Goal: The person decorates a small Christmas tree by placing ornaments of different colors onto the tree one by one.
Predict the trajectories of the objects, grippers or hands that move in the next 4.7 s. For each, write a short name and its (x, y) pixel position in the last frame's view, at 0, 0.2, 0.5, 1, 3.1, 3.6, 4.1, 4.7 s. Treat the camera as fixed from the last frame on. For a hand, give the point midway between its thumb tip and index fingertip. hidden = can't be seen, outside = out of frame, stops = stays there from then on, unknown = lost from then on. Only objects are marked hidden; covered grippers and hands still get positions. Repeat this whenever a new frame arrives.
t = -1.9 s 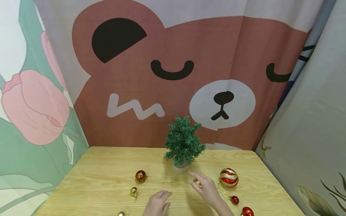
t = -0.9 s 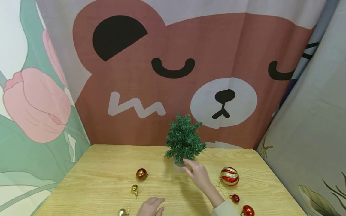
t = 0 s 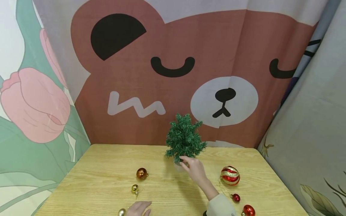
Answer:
small pale gold ball ornament: (122, 212) (122, 212) hidden hidden hidden hidden hidden (136, 197)
left hand: (154, 206) (148, 208) (141, 206) (128, 204) unknown

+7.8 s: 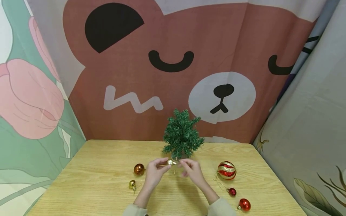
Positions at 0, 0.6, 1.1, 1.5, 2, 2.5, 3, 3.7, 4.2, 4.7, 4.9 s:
small pale gold ball ornament: (170, 163) (171, 162) (171, 161) (171, 162) (171, 163) (171, 166) (173, 169) (177, 171) stops
left hand: (171, 163) (172, 162) (172, 162) (172, 162) (171, 163) (172, 166) (173, 169) (179, 174) (178, 173) (178, 172) (178, 167)

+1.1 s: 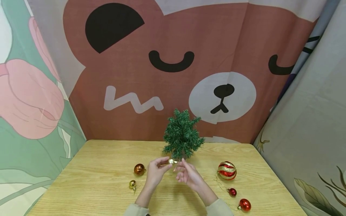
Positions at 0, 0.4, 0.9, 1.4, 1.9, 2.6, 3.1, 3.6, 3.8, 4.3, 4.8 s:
small pale gold ball ornament: (171, 161) (171, 162) (171, 163) (171, 166) (173, 169) (178, 172) stops
left hand: (172, 162) (172, 162) (171, 163) (172, 166) (174, 169) (179, 174) (178, 173) (178, 172) (178, 167) (180, 162) (181, 160)

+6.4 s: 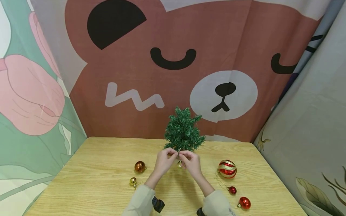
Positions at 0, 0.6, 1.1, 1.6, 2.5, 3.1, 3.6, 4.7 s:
left hand: (179, 154) (178, 151) (178, 150) (178, 150) (178, 152) (177, 153) (174, 155) (172, 167)

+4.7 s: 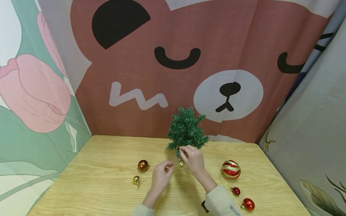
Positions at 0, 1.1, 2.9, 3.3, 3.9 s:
left hand: (175, 166) (160, 169) (132, 174) unknown
right hand: (181, 150) (175, 148) (172, 146) stops

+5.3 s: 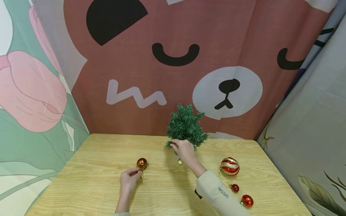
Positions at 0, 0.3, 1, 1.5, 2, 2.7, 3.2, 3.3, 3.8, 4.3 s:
small shiny gold ball ornament: (139, 173) (141, 172) (145, 165) (149, 159) (153, 153) (156, 148) (159, 146) (159, 146) (161, 144) (161, 144)
left hand: (141, 171) (143, 170) (147, 164) (151, 158) (154, 152) (158, 147) (160, 145) stops

